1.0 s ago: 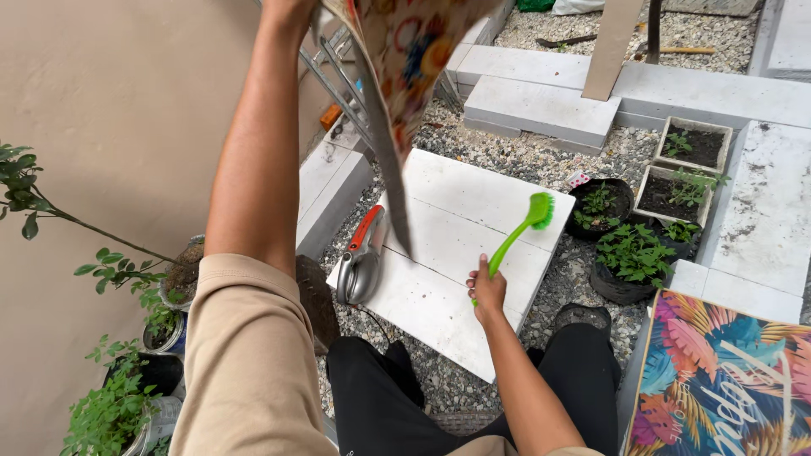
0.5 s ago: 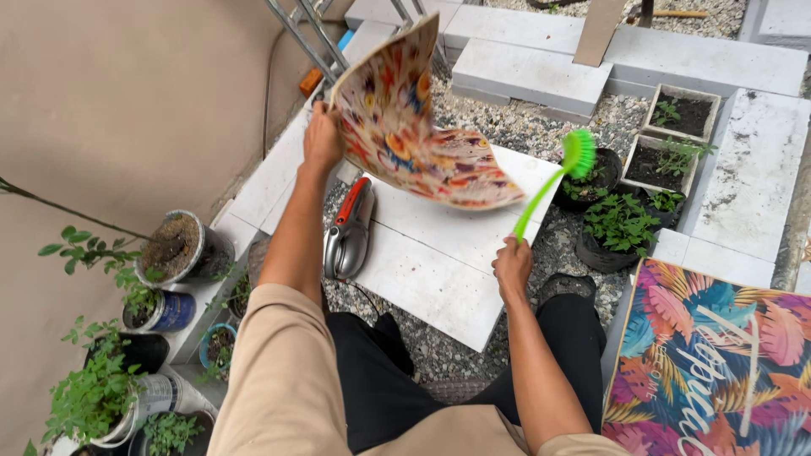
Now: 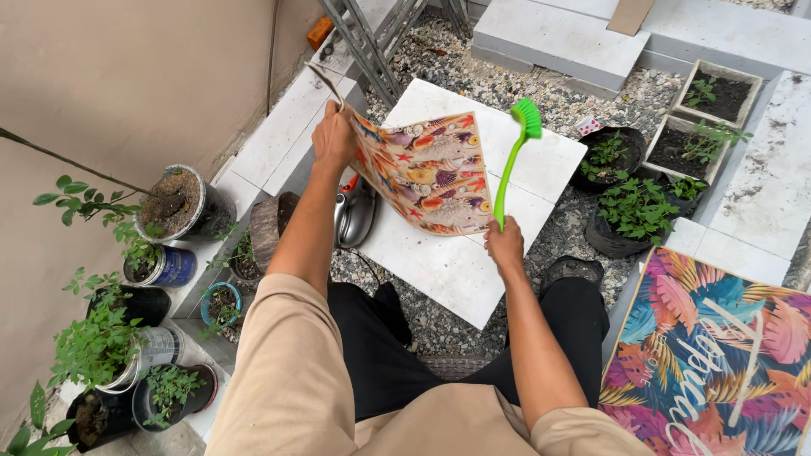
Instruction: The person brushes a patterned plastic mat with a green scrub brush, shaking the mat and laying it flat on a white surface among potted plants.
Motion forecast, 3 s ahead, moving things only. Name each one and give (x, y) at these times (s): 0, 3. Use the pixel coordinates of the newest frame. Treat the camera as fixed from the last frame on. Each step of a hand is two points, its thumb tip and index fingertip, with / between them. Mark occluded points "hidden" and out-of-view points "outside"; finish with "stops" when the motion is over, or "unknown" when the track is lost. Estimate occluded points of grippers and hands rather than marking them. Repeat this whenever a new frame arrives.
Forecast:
seashell-patterned mat: (408, 171) (508, 62)
green long-handled scrub brush: (511, 158) (561, 137)
right hand: (492, 220)/(492, 227) (516, 196)/(514, 209)

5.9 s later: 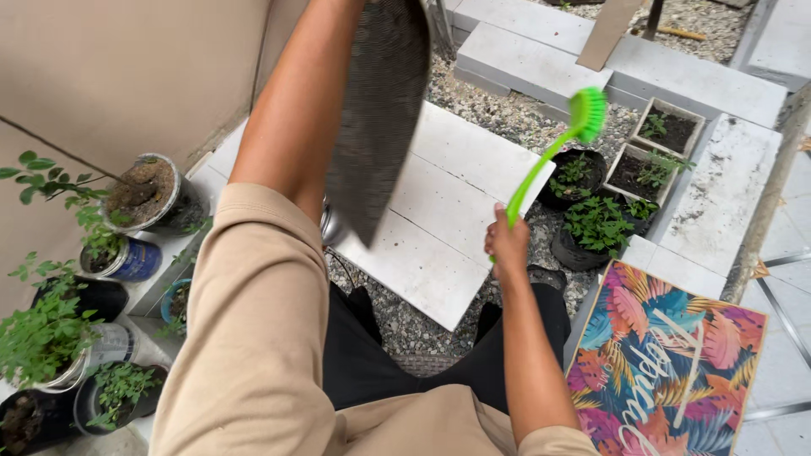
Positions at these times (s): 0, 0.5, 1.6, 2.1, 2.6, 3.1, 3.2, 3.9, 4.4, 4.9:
seashell-patterned mat: hidden (453, 80) (420, 185) (430, 194) (424, 196) (422, 202) (420, 203) (424, 207) stops
green long-handled scrub brush: (542, 161) (592, 138) (517, 179) (502, 185) (459, 201) (464, 231) (513, 218) (545, 212) (486, 202) (486, 185)
right hand: (496, 206)/(494, 219) (548, 189)/(540, 199) (523, 211)/(530, 218) (497, 221)/(507, 221) (472, 230)/(480, 230) (492, 260)/(500, 265) (531, 249)/(537, 261) (556, 257)/(558, 264) (492, 240)/(503, 245) (497, 219)/(508, 229)

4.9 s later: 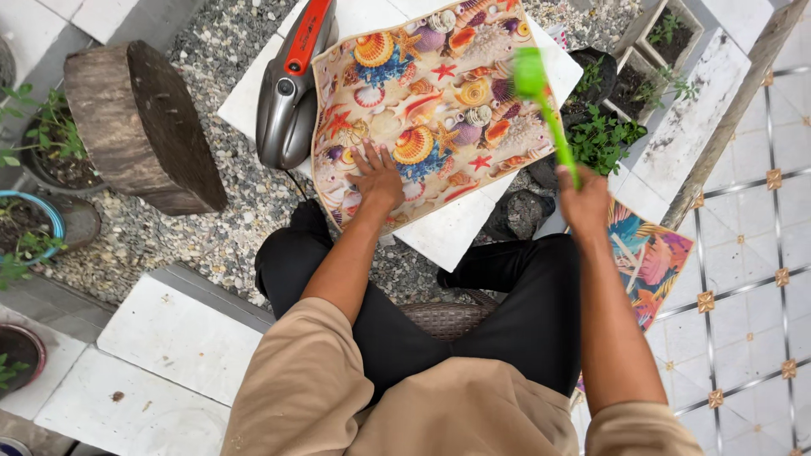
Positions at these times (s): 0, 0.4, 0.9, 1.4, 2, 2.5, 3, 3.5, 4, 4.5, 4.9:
green long-handled scrub brush: (549, 117) (576, 111) (455, 117) (420, 145) (416, 121) (523, 85) (476, 89) (441, 55) (585, 3) (556, 81) (555, 110)
left hand: (396, 195)/(379, 147) (397, 180)/(380, 143) (399, 195)/(378, 146) (399, 194)/(382, 146) (400, 200)/(386, 154) (386, 147)/(383, 124) (360, 129)/(340, 113) (363, 115)/(335, 80) (364, 112)/(335, 70) (359, 109)/(339, 68) (354, 110)/(330, 68)
right hand: (562, 169)/(563, 178) (584, 147)/(587, 158) (492, 155)/(495, 149) (468, 182)/(469, 171) (465, 149)/(467, 146) (532, 129)/(537, 128) (511, 137)/(516, 131) (477, 89)/(486, 92) (581, 38)/(594, 47) (550, 129)/(550, 140) (525, 160)/(532, 162)

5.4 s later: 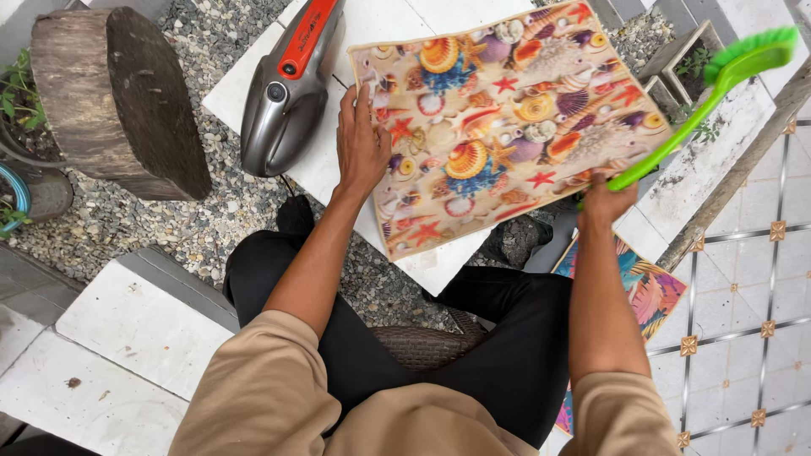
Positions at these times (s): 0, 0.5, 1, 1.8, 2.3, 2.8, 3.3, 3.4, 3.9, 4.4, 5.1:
seashell-patterned mat: (497, 127) (479, 123) (482, 121) (481, 121) (476, 124) (473, 132) stops
green long-handled scrub brush: (694, 120) (504, 98) (443, 118) (453, 119) (454, 170) (472, 213) (479, 249) (430, 277) (432, 281) (446, 269) (496, 233)
left hand: (379, 128)/(364, 82) (372, 168)/(357, 128) (386, 193)/(380, 155) (417, 200)/(410, 184) (367, 163)/(367, 154) (386, 153)/(358, 140) (382, 147)/(375, 151) (377, 141)/(373, 140) (379, 158)/(367, 139) (391, 157)/(379, 120) (381, 126)/(376, 103)
right hand: (596, 169)/(617, 168) (511, 147)/(519, 157) (470, 158)/(482, 177) (468, 168)/(488, 180) (473, 224)/(490, 218) (490, 270)/(504, 279) (489, 303)/(502, 314) (471, 331)/(482, 342) (468, 336)/(478, 344) (475, 331)/(483, 337) (505, 296)/(506, 312)

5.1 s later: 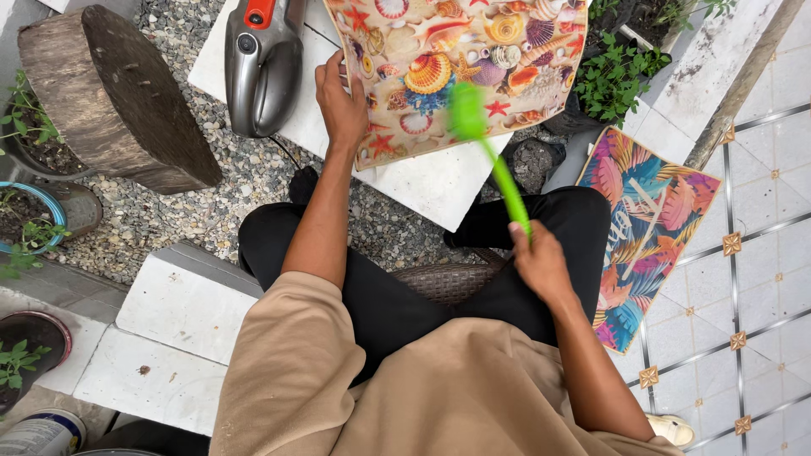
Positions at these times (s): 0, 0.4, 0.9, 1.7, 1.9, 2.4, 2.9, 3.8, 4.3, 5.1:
seashell-patterned mat: (456, 53) (459, 45) (462, 39) (459, 44) (458, 41) (422, 23) (412, 22) (415, 27) (401, 27) (405, 26)
green long-handled scrub brush: (494, 161) (428, 203) (483, 178) (482, 178) (572, 162) (508, 154) (528, 153) (508, 149) (507, 126) (567, 128)
left hand: (354, 73)/(342, 50) (358, 96)/(339, 50) (352, 53)/(350, 49) (346, 45)/(349, 32) (329, 38)/(332, 22) (291, 31)/(289, 16) (281, 35)/(275, 15) (308, 37)/(302, 28) (333, 68)/(301, 13) (304, 51)/(300, 2)
right hand: (513, 226)/(519, 243) (465, 256)/(475, 271) (501, 235)/(511, 246) (515, 227)/(515, 239) (573, 209)/(578, 224) (530, 205)/(539, 216) (546, 205)/(554, 217) (534, 205)/(537, 207) (525, 190)/(531, 193) (573, 176)/(583, 185)

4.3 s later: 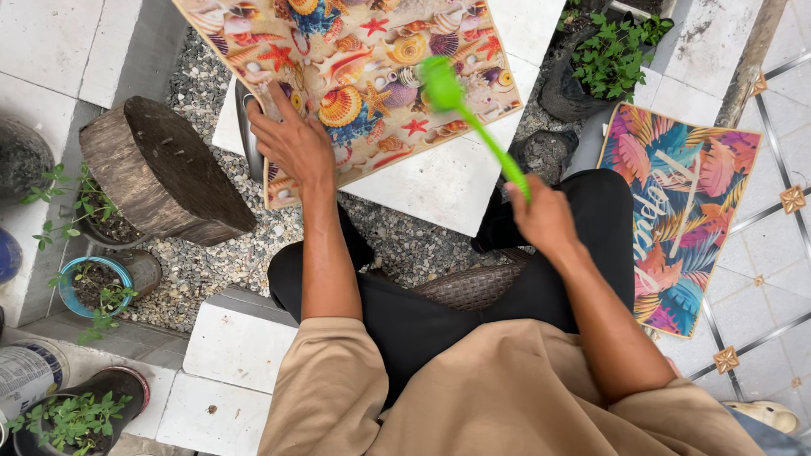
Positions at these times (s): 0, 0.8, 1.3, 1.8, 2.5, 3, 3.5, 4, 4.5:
seashell-patterned mat: (357, 70) (360, 69) (356, 63) (350, 65) (354, 64) (405, 53) (411, 23) (407, 86) (420, 89)
green long-handled scrub brush: (480, 129) (547, 115) (408, 115) (444, 109) (460, 114) (493, 96) (524, 63) (501, 86) (480, 102)
left hand: (310, 120)/(269, 85) (281, 114)/(265, 77) (281, 104)/(276, 75) (287, 106)/(287, 76) (293, 109)/(260, 83) (353, 99)/(348, 70) (328, 48)/(300, 9) (379, 201)/(367, 208) (344, 167)/(301, 158)
right hand: (512, 185)/(523, 187) (565, 160)/(581, 166) (448, 151)/(455, 152) (488, 155)/(496, 158) (498, 164)/(501, 160) (512, 145)/(514, 154) (529, 129)/(524, 141) (512, 141)/(512, 156) (486, 147)/(482, 151)

